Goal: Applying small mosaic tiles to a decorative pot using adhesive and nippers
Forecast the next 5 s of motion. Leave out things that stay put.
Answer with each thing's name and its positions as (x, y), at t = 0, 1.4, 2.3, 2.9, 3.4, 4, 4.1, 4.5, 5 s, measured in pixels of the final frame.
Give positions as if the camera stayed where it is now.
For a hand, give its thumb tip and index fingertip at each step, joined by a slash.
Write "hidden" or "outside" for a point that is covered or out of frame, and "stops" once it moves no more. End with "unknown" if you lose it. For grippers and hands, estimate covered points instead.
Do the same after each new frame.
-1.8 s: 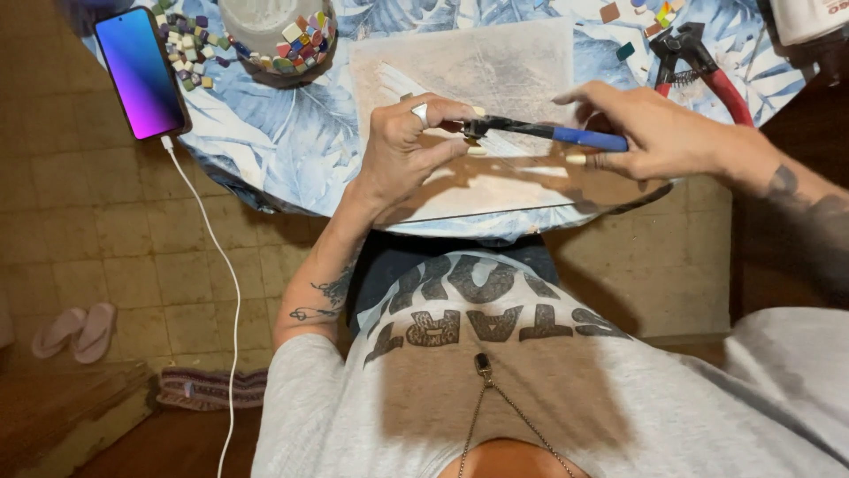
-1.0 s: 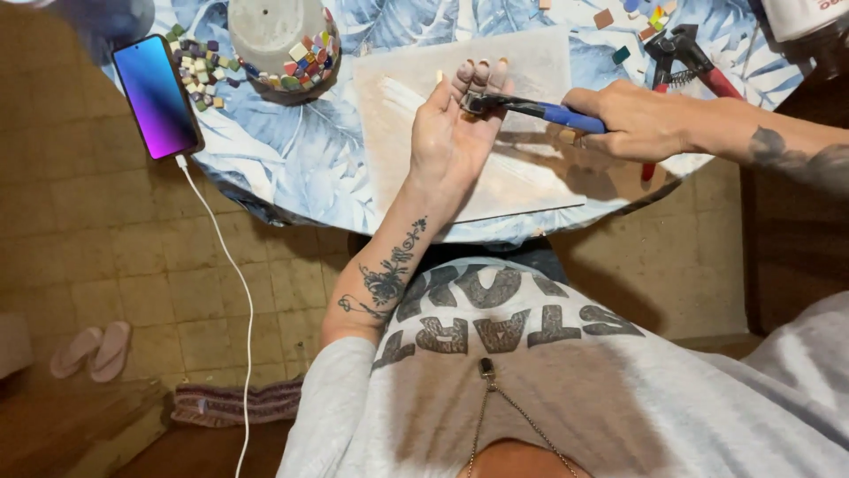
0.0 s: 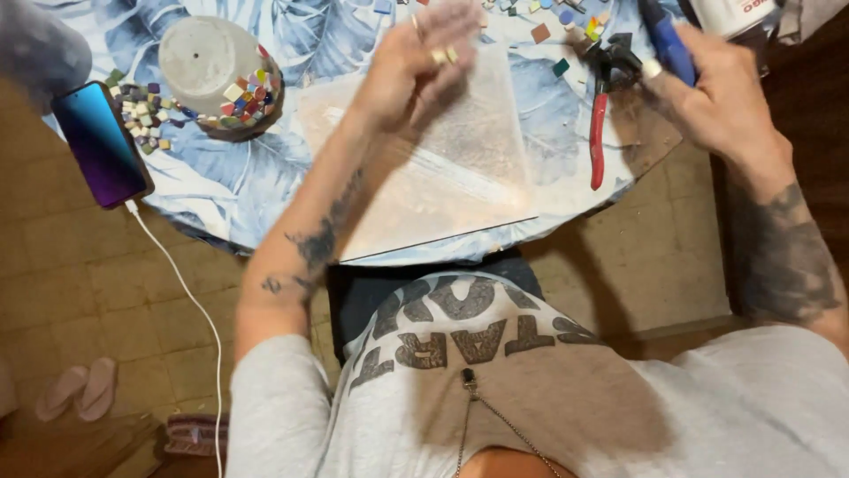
blue-handled tile nippers: (663, 37) (633, 16) stops
white adhesive bottle: (734, 13) (734, 13) (734, 13) outside (696, 20) (677, 76) (674, 77) (671, 82) (677, 83)
small yellow mosaic tile: (450, 54) hidden (482, 139) (463, 167) (447, 165) (454, 174) (455, 175) stops
left hand: (457, 54)/(463, 10) (384, 84)/(483, 76) (480, 153)/(493, 150) (463, 176)/(455, 170) (450, 173)/(427, 194) (456, 178)/(436, 194) (456, 182)/(438, 184) (456, 186)/(434, 202) (460, 189)/(442, 191)
right hand: (649, 75)/(651, 50) (457, 134)/(465, 120) (483, 146)/(482, 137) outside outside (636, 131)/(772, 37) (627, 136)/(777, 41) (626, 136)/(776, 53) (619, 143)/(799, 56)

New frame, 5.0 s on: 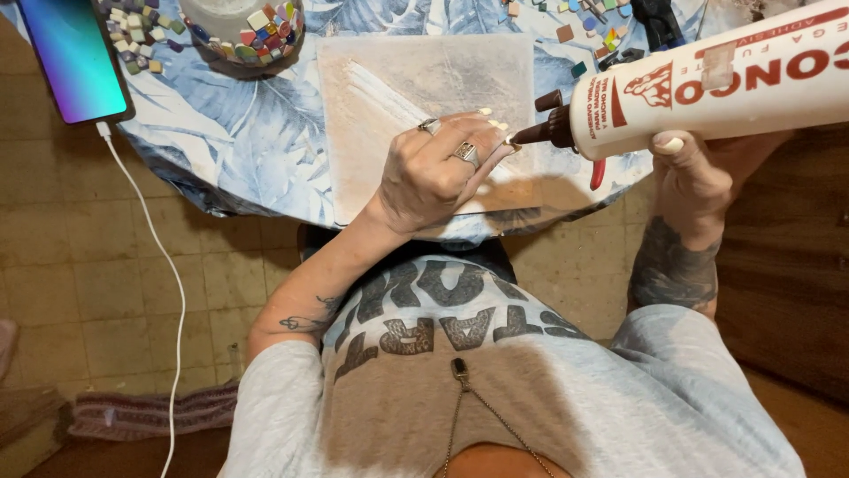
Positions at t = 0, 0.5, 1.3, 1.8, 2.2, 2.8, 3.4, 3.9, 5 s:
white adhesive bottle: (710, 85) (742, 26) (697, 3) stops
small yellow mosaic tile: (508, 139) (469, 112) (415, 76) (394, 56) (378, 51) outside outside stops
left hand: (510, 148)/(487, 150) (477, 140)/(488, 140) (407, 76)/(435, 75) (383, 67)/(388, 69) (368, 59)/(376, 59) (301, 99)/(310, 84) (279, 105)/(281, 97) stops
right hand: (666, 125)/(804, 82) (702, 22)/outside (422, 72)/(432, 53) (387, 41)/(403, 24) (378, 27)/(385, 15) outside outside stops

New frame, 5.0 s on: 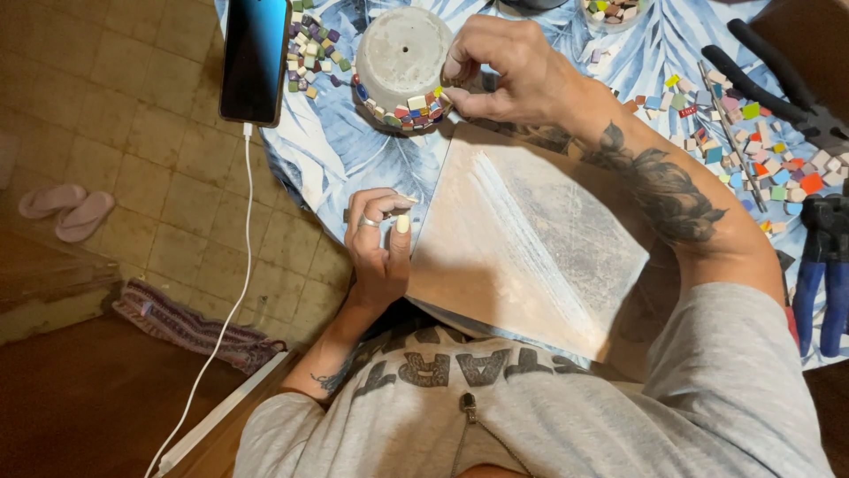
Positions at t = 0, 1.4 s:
left hand: (399, 220)/(408, 205) (301, 169)/(293, 109)
right hand: (442, 89)/(455, 76) (478, 38)/(441, 47)

